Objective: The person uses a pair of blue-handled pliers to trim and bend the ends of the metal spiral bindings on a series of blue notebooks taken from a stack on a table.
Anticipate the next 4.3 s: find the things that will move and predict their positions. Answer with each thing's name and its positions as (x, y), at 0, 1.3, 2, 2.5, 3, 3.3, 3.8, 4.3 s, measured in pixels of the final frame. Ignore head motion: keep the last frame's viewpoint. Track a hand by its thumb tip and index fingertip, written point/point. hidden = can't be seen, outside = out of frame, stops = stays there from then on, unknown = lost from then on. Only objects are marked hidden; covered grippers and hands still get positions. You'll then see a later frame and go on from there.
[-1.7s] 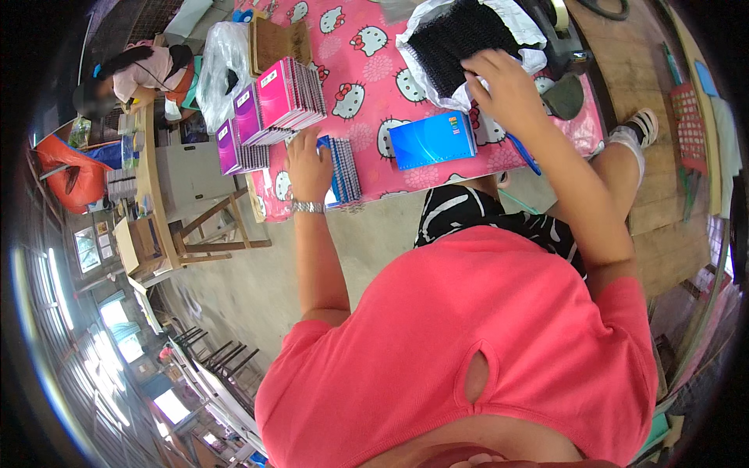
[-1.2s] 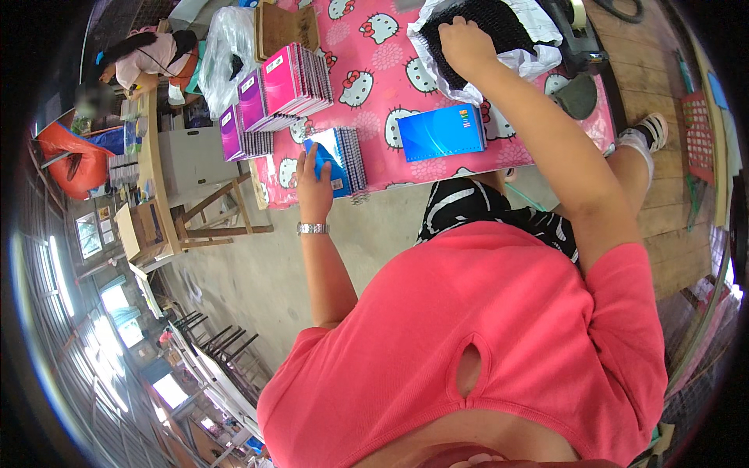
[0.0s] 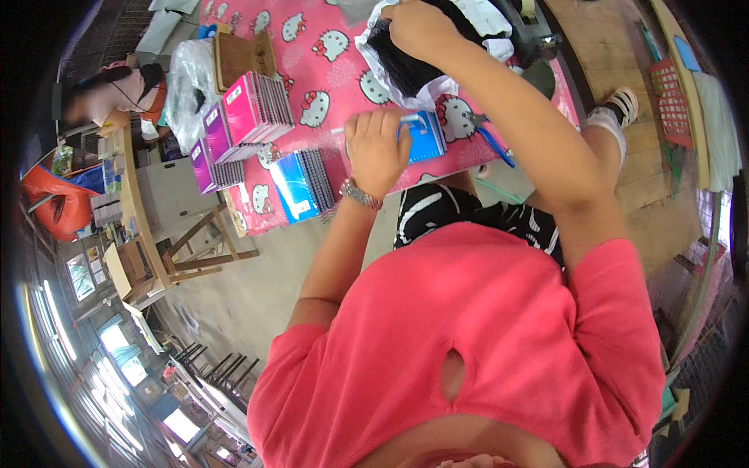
dark green rubber pad: (540, 78) (540, 78) (512, 94) (445, 128) (447, 131) (435, 138) (420, 138) (542, 93)
blue notebook: (392, 131) (407, 142) (406, 138) (404, 141) (406, 140) (407, 139) (409, 139) (399, 131)
black spiral coil: hidden (468, 138) (483, 169) (481, 161) (462, 154) (444, 152) (417, 143) (396, 119)
left hand: (402, 129)/(400, 117) (445, 148)/(444, 132) (424, 146)/(417, 131) (425, 158)/(416, 140) (428, 156)/(413, 136) (406, 152)/(391, 131) (398, 148)/(387, 132) (376, 150)/(370, 135)
right hand: (392, 23)/(391, 19) (464, 145)/(456, 115) (517, 101)/(514, 73) (465, 144)/(442, 131) (458, 143)/(442, 129) (448, 139)/(430, 131) (447, 137)/(428, 131) (505, 124)/(510, 97)

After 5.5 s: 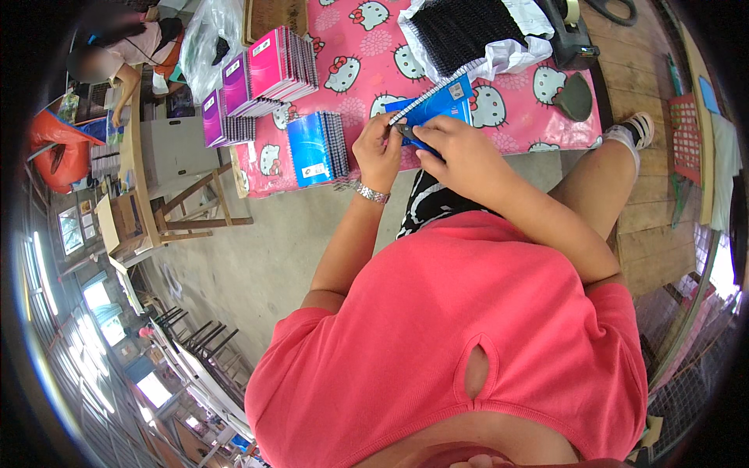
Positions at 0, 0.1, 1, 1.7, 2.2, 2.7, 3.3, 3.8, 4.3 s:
blue-handled pliers: (419, 142) (437, 154) (518, 137) stops
dark green rubber pad: (573, 97) (573, 97) (573, 97) (573, 97) (573, 97) (573, 97) (573, 97) (573, 97) (536, 100)
blue notebook: (431, 103) (430, 102) (307, 149) stops
blue notebook: (442, 115) (442, 115) (442, 115) (429, 116) (426, 111) (442, 114) (447, 108) (443, 111) (433, 118)
black spiral coil: (428, 92) (428, 93) (330, 147) hidden hidden hidden hidden hidden hidden
black spiral coil: hidden hidden hidden hidden (488, 108) (492, 120) (492, 123) (489, 133) (494, 141)
left hand: (397, 127)/(396, 116) (398, 126)/(397, 115) (294, 178)/(285, 171) (449, 145)/(450, 132) (431, 119)/(434, 106) (453, 130)/(450, 118) (457, 122)/(459, 107) (457, 132)/(456, 115) (448, 133)/(437, 115)
right hand: (421, 157)/(419, 133) (421, 146)/(418, 147) (463, 24)/(471, 14) (474, 4)/outside (482, 116)/(470, 102) (496, 123)/(480, 114) (490, 131)/(479, 106) (493, 119)/(489, 100) (526, 113)/(526, 92)

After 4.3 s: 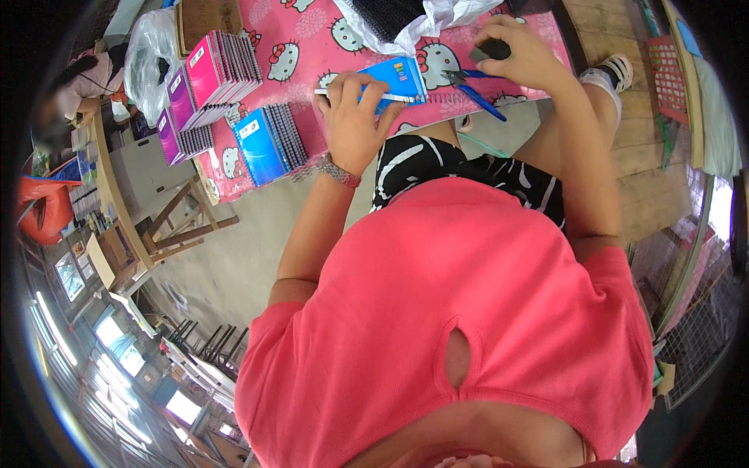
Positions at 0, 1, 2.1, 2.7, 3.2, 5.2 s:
blue-handled pliers: (470, 87) (470, 87) (470, 87) (470, 87) (479, 91) (493, 112)
dark green rubber pad: (491, 50) (429, 91) (420, 75) (531, 55) (531, 43) (531, 43)
blue notebook: (372, 91) (379, 87) (391, 90) (381, 70) (390, 73) (256, 147)
black spiral coil: (451, 102) (451, 124) (402, 93) (373, 57) (385, 61) hidden
left hand: (399, 102)/(383, 85) (409, 111)/(394, 89) (379, 96)/(369, 79) (344, 90)/(341, 77) (355, 93)/(347, 79) (317, 118)/(301, 101)
right hand: (484, 66)/(481, 44) (430, 100)/(411, 76) (408, 94)/(387, 77) (501, 59)/(511, 40) (485, 106)/(472, 71) outside

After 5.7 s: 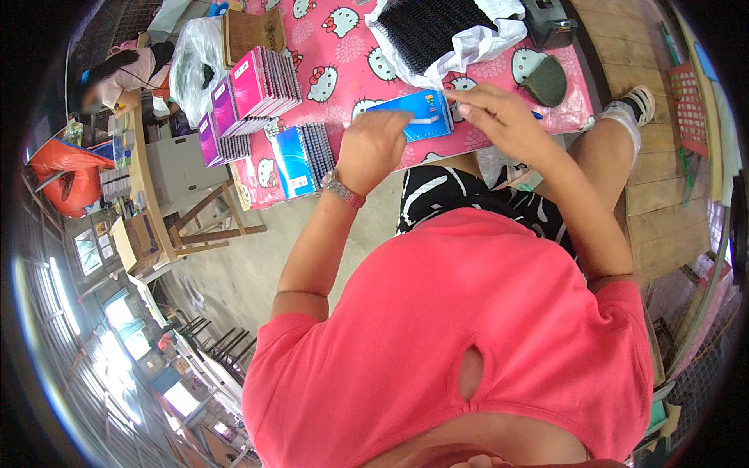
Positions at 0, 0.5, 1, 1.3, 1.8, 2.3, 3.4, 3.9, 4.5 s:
dark green rubber pad: (544, 81) (544, 81) (544, 81) (544, 81) (449, 125) (458, 117) (435, 120) (424, 108) (538, 76)
black spiral coil: hidden (451, 114) (449, 122) (463, 133) (477, 149) (469, 145) (454, 135) (415, 126) (400, 96)
left hand: (400, 133)/(407, 120) (414, 120)/(412, 108) (427, 128)/(424, 113) (424, 133)/(421, 119) (422, 138)/(414, 121) (422, 139)/(413, 119) (409, 129)/(395, 110) (403, 130)/(387, 113) (377, 122)/(370, 110)
right hand: (466, 112)/(450, 99) (448, 115)/(435, 105) (448, 134)/(443, 111) (481, 91)/(481, 78) (453, 146)/(429, 122) (461, 136)/(444, 109) (442, 133)/(419, 111) (428, 130)/(407, 114) (515, 107)/(523, 74)

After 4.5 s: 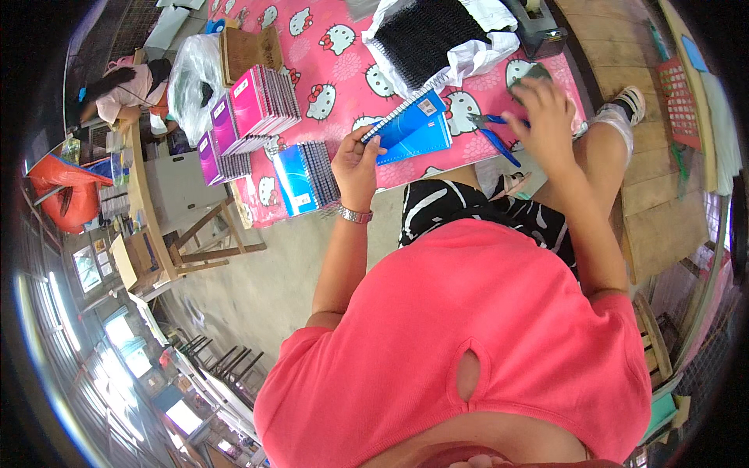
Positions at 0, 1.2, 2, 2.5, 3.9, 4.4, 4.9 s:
blue notebook: (405, 121) (297, 157) (292, 181) stops
blue notebook: (418, 142) (418, 142) (418, 142) (418, 142) (408, 129) stops
black spiral coil: (399, 111) (323, 156) hidden hidden hidden hidden hidden
black spiral coil: hidden hidden hidden hidden (467, 125) (468, 135) (467, 145)
left hand: (377, 138)/(370, 126) (283, 190)/(281, 182) (368, 126)/(361, 114) (461, 148)/(462, 134) (433, 144)/(435, 130) (437, 143)/(436, 130) (440, 150)/(439, 134)
right hand: (510, 118)/(517, 85) (487, 139)/(483, 110) (256, 173)/(223, 117) (387, 221)/(364, 190) (469, 129)/(458, 118) (469, 146)/(457, 131) (466, 134)/(465, 110)

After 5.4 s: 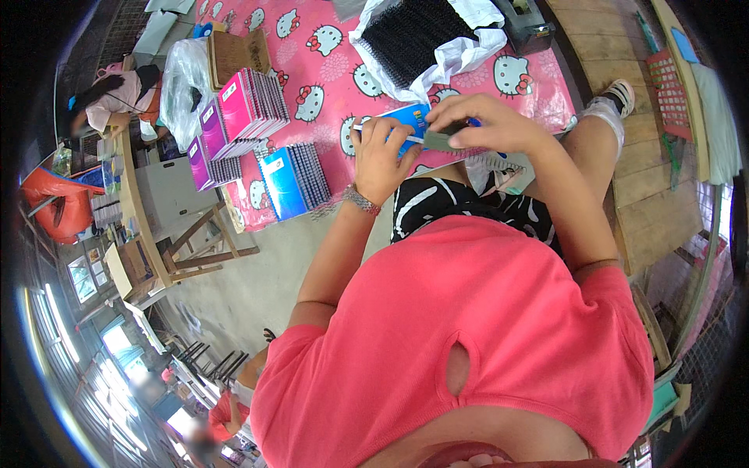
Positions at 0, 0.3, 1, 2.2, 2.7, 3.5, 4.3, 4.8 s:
blue-handled pliers: (477, 124) (477, 124) (477, 124) (477, 124) (471, 127) (424, 160) (479, 128) (479, 128)
dark green rubber pad: (446, 137) (442, 122) (432, 123) (504, 87) (524, 78) stops
blue notebook: (394, 130) (395, 132) (396, 133) (394, 124) (391, 120) (383, 126) (285, 183) (280, 180)
black spiral coil: (470, 154) (461, 148) (433, 142) (395, 117) (387, 111) (377, 119) (303, 180) hidden
left hand: (415, 149)/(410, 132) (416, 148)/(406, 131) (417, 148)/(404, 130) (376, 135)/(370, 123) (368, 140)/(364, 125) (350, 153)/(344, 136) (281, 173)/(263, 160) (406, 149)/(402, 132)
right hand: (457, 142)/(434, 124) (447, 132)/(440, 119) (443, 138)/(426, 127) (500, 100)/(498, 79) (478, 142)/(480, 109) (425, 172)/(416, 149) (418, 31)/(419, 24) (426, 12)/outside

